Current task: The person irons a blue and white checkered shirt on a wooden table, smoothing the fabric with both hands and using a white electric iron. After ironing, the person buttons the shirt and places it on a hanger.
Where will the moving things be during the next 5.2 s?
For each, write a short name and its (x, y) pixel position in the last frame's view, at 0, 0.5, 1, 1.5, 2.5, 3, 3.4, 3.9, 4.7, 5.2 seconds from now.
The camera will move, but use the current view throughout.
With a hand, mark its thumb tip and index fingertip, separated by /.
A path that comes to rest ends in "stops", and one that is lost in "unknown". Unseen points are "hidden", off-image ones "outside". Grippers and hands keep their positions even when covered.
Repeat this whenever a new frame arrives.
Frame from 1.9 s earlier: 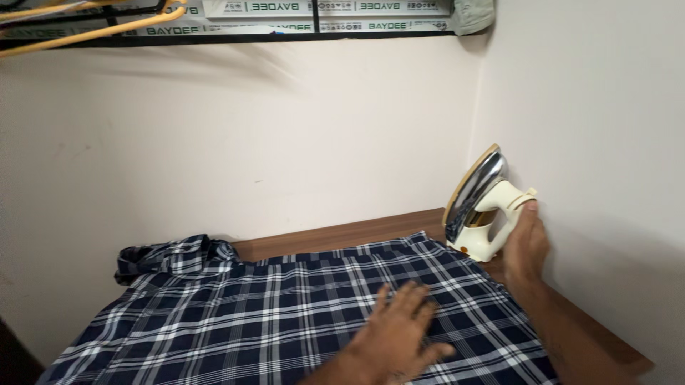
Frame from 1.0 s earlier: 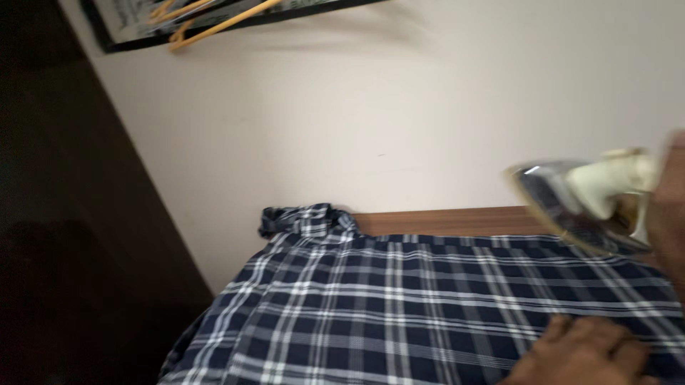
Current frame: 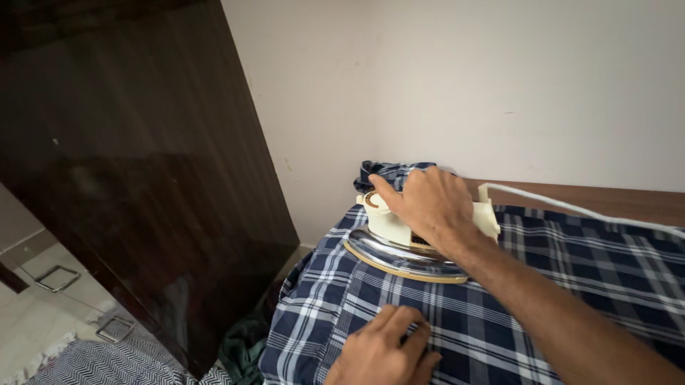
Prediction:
white and chrome electric iron: (420, 237) (408, 226) (403, 229) (417, 224) (433, 241) (482, 241) (467, 221) (488, 231) (542, 237) (567, 239)
left hand: (434, 360)/(423, 332) (341, 281)/(347, 277) (351, 217)/(340, 223) (353, 208)/(354, 211) (352, 206)/(348, 205) (354, 200)/(349, 201) (354, 196)/(363, 186) (388, 201)/(393, 190) (400, 208)/(405, 192) (426, 237)/(418, 210)
right hand: (374, 184)/(418, 216) (360, 178)/(401, 202) (356, 205)/(407, 216) (367, 198)/(420, 204) (386, 225)/(432, 221) (433, 225)/(484, 225) (412, 193)/(463, 199) (436, 212)/(486, 208) (481, 207)/(543, 221) (509, 211)/(566, 222)

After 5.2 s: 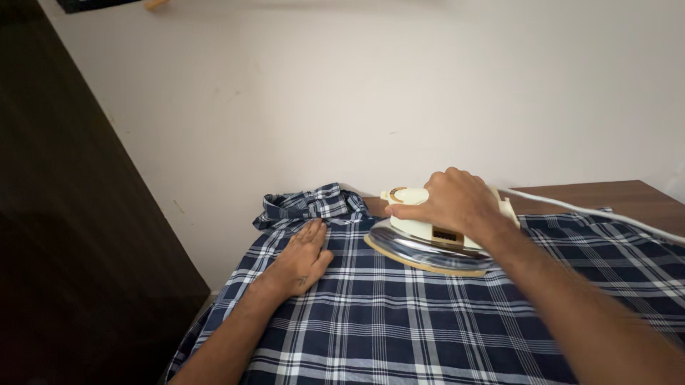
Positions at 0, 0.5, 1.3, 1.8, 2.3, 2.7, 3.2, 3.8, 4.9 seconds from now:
white and chrome electric iron: (441, 233) (524, 278) (521, 233) (575, 261) (631, 238) (653, 228) outside outside outside
left hand: (327, 252)/(319, 225) (328, 251)/(321, 225) (396, 226)/(388, 221) (410, 225)/(391, 223) (415, 224)/(397, 222) (428, 227)/(416, 231) (493, 251)/(461, 221) (495, 249)/(458, 220) (481, 249)/(451, 223)
right hand: (391, 215)/(439, 217) (466, 263)/(514, 258) (450, 200)/(508, 215) (502, 235)/(547, 235) (549, 201)/(613, 218) (567, 193)/(636, 208) (593, 182)/(664, 213) (631, 195)/outside outside

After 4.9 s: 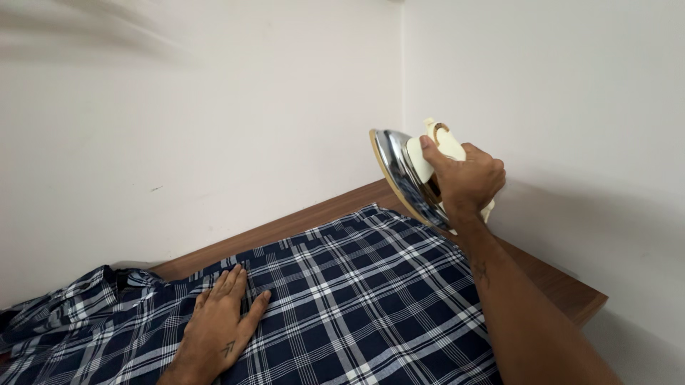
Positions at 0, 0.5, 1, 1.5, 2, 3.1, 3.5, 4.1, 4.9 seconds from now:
white and chrome electric iron: (426, 179) (429, 168) (408, 164) (381, 171) stops
blue and white checkered shirt: (294, 315) (294, 315) (294, 315) (294, 315) (294, 315) outside (233, 368) outside hidden
left hand: (262, 294)/(236, 276) (258, 298)/(237, 276) (260, 298)/(235, 279) (206, 307)/(185, 289) outside outside (119, 339)/(149, 264) outside/(10, 345) outside
right hand: (426, 140)/(448, 162) (454, 143)/(444, 165) (425, 154)/(418, 181) (398, 167)/(430, 160) (212, 347)/(237, 297) (60, 347)/(78, 338) (151, 190)/(181, 225) (127, 370)/(171, 282) outside

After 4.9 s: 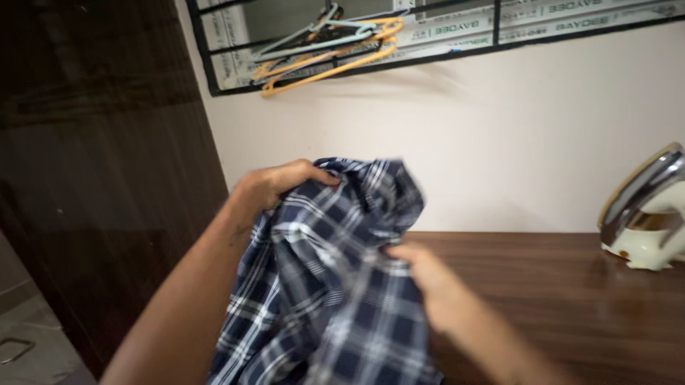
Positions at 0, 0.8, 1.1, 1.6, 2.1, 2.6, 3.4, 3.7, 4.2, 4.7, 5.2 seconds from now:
blue and white checkered shirt: (332, 278) (581, 335) (514, 330) (481, 332) (466, 302) (466, 302) (451, 282) (450, 285) (450, 286) (455, 287) (461, 291)
left hand: (335, 182)/(325, 186) (446, 375)/(451, 325) (404, 261)/(411, 255) (424, 287)/(412, 261) (444, 292)/(416, 266) (424, 280)/(407, 255) (438, 242)/(440, 240) (442, 243)/(436, 241) (439, 243)/(438, 242) (426, 234)/(427, 231) (421, 243)/(419, 230)
right hand: (385, 248)/(369, 250) (571, 271)/(544, 253) (593, 265)/(564, 248) (514, 304)/(532, 287) (498, 278)/(518, 283) (449, 249)/(453, 243) (447, 242)/(447, 241) (449, 248)/(447, 239) (448, 248)/(450, 237) (468, 239)/(467, 236) (436, 252)/(464, 265)

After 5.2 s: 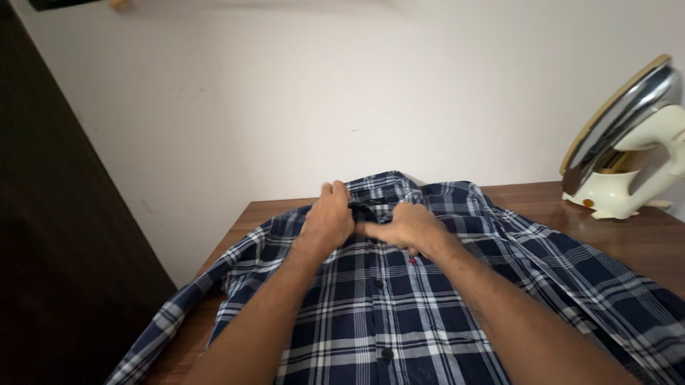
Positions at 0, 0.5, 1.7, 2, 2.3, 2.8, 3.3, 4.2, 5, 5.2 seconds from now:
blue and white checkered shirt: (383, 289) (394, 274) (388, 277) (386, 287) (395, 288) (399, 288) (396, 291) (401, 293) (395, 299) (396, 301)
left hand: (345, 213)/(342, 197) (370, 232)/(345, 216) (347, 206)/(351, 190) (368, 210)/(367, 202) (381, 210)/(377, 208) (372, 206)/(374, 201) (374, 227)/(371, 207) (395, 230)/(374, 210) (387, 217)/(388, 216) (385, 217)/(385, 214)
right hand: (362, 224)/(399, 238) (377, 242)/(408, 234) (380, 207)/(391, 212) (383, 201)/(392, 206) (387, 200)/(393, 207) (403, 197)/(406, 203) (387, 236)/(404, 238) (394, 219)/(403, 226) (398, 213)/(403, 218) (397, 214)/(399, 215)

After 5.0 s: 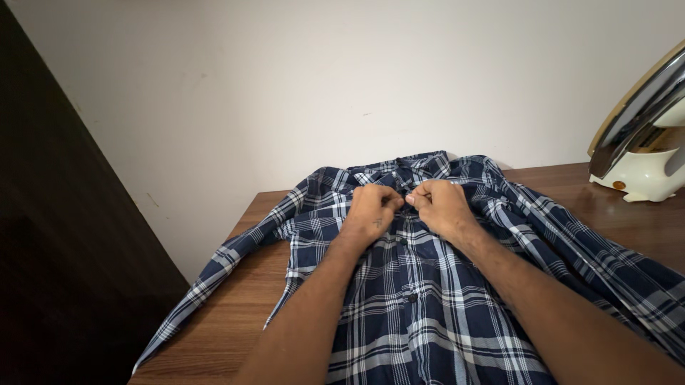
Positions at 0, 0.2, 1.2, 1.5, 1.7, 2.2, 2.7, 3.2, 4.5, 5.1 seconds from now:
blue and white checkered shirt: (407, 273) (407, 273) (422, 279) (424, 282) (425, 282) (426, 277) (429, 282) (416, 278) (342, 199) hidden
left hand: (397, 201)/(398, 199) (396, 201)/(395, 198) (408, 237)/(406, 229) (411, 245)/(412, 241) (408, 243)/(412, 239) (417, 235)/(407, 234) (403, 274)/(376, 243) (412, 322)/(377, 280) (186, 141)/(203, 114) outside
right hand: (408, 197)/(412, 202) (407, 198)/(408, 199) (414, 231)/(426, 239) (424, 232)/(431, 238) (430, 237)/(437, 240) (429, 237)/(439, 243) (565, 249)/(564, 242) (549, 210)/(568, 206) (402, 98)/(371, 70) outside

